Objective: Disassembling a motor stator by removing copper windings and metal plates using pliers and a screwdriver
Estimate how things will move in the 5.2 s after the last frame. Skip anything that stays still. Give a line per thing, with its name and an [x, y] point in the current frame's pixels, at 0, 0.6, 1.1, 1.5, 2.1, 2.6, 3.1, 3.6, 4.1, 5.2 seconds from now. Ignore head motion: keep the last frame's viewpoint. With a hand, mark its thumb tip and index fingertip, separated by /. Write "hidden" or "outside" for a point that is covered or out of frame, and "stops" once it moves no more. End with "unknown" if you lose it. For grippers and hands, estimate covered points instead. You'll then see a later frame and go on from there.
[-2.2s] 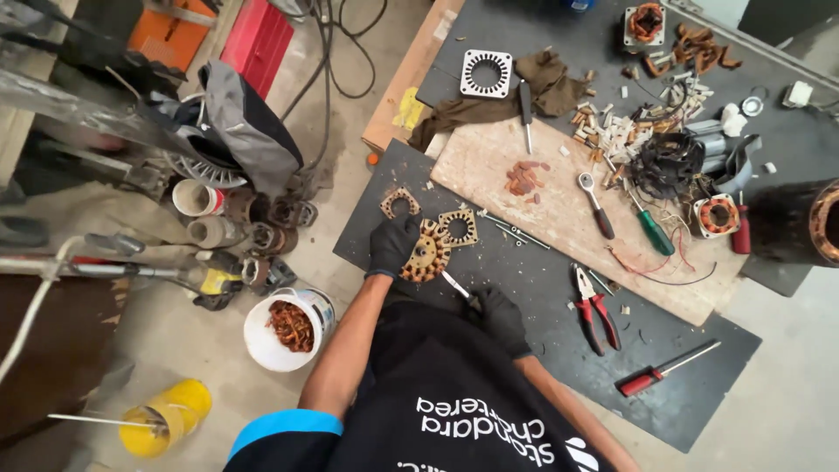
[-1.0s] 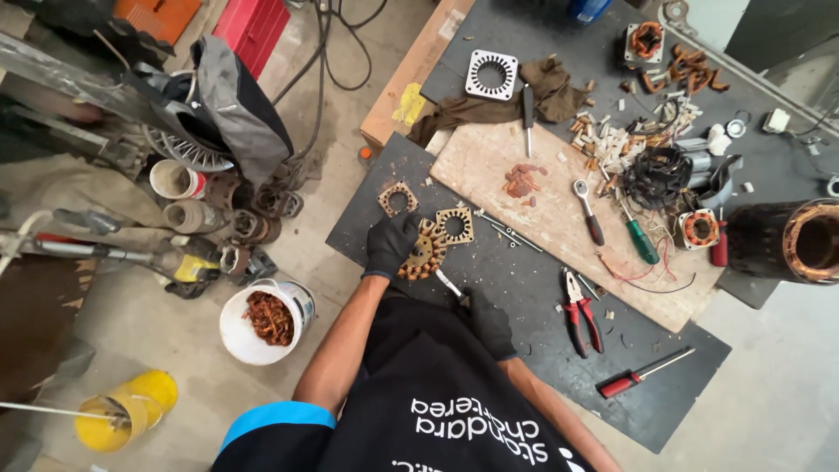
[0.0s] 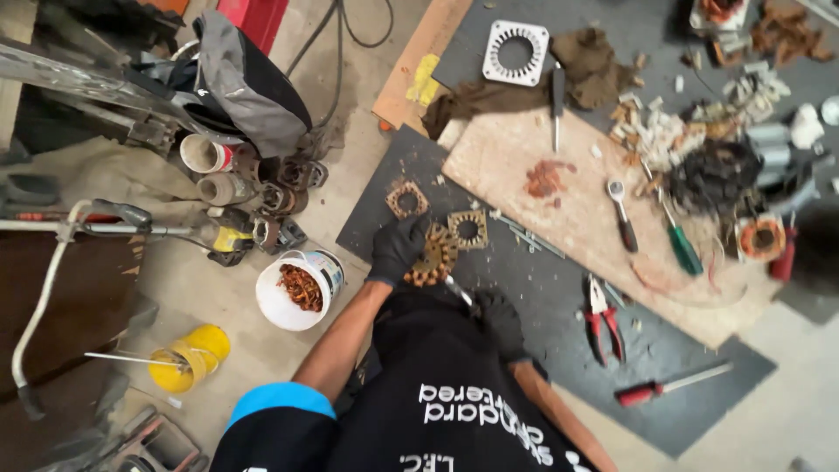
right hand: [470, 300]/[484, 289] [472, 318]/[481, 295] [467, 314]/[477, 298] [471, 313]/[479, 294] [478, 293]/[482, 283] [466, 313]/[479, 289] [473, 313]/[485, 293] [469, 312]/[478, 290] [467, 305]/[481, 291] [519, 328]/[523, 319]

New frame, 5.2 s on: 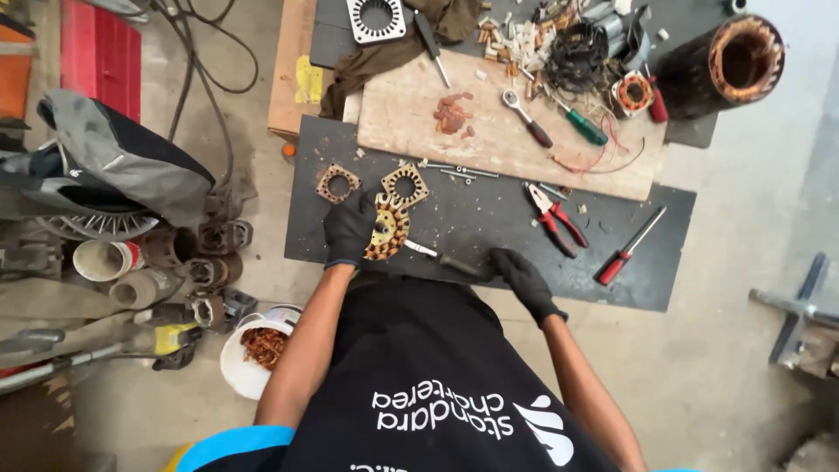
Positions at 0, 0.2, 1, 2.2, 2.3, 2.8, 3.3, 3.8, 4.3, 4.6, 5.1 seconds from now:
right hand: [495, 254]/[494, 249] [497, 264]/[499, 263] [499, 268]/[493, 263] [446, 276]/[452, 252] [438, 273]/[445, 251] [438, 271]/[449, 260] [438, 268]/[449, 256] [437, 268]/[445, 256] [441, 272]/[444, 248] [438, 263]/[444, 248] [442, 258]/[447, 244]

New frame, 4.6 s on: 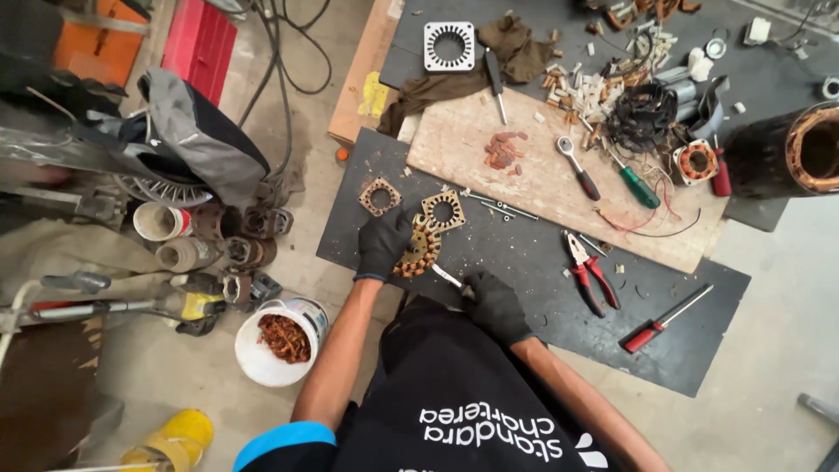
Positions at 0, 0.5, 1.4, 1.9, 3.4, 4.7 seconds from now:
black-handled cutting pliers: [465, 290] [461, 295] [468, 288] [466, 287] [462, 293] [490, 282]
left hand: [404, 213]/[405, 212] [400, 217]/[404, 206] [409, 212]/[411, 206] [407, 217]/[408, 211] [401, 215]/[404, 212] [393, 198]/[387, 221]
right hand: [459, 295]/[467, 281] [464, 291]/[471, 277] [461, 297]/[467, 282] [460, 302]/[467, 280] [469, 286]/[467, 278] [512, 264]/[463, 276]

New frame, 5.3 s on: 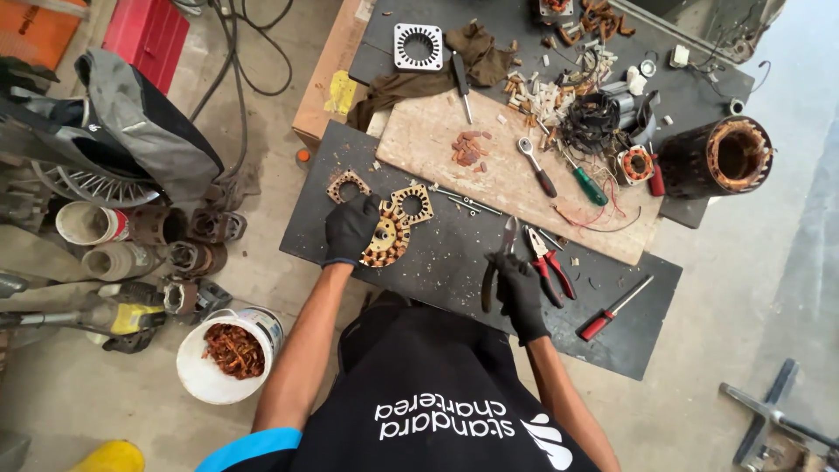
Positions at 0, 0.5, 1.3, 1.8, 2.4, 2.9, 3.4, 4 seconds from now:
black-handled cutting pliers: [503, 260] [506, 263] [507, 253] [541, 197] [523, 216] [517, 243] [494, 248] [436, 290]
left hand: [375, 194]/[371, 212] [374, 194]/[372, 210] [375, 195]/[372, 211] [373, 193]/[371, 210] [379, 214]/[374, 231] [406, 226]/[396, 200] [470, 259]/[465, 251] [426, 283]/[413, 301]
right hand: [495, 254]/[500, 269] [499, 260]/[507, 261] [507, 256]/[521, 278] [532, 208]/[531, 220] [526, 224]/[534, 242] [505, 257]/[515, 281] [497, 267]/[506, 284] [437, 301]/[430, 301]

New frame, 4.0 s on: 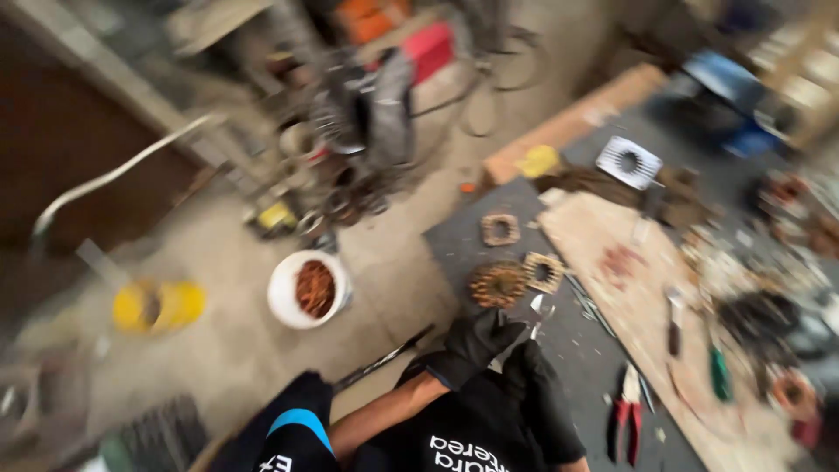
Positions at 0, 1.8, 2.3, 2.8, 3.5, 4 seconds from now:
black-handled cutting pliers: [527, 336] [412, 226] [413, 228] [379, 250] [376, 235] [472, 247]
right hand: [525, 341]/[518, 339] [407, 232]/[408, 236] [410, 230]/[412, 236] [386, 249]/[387, 257] [396, 231]/[384, 257] [513, 241]/[455, 231]

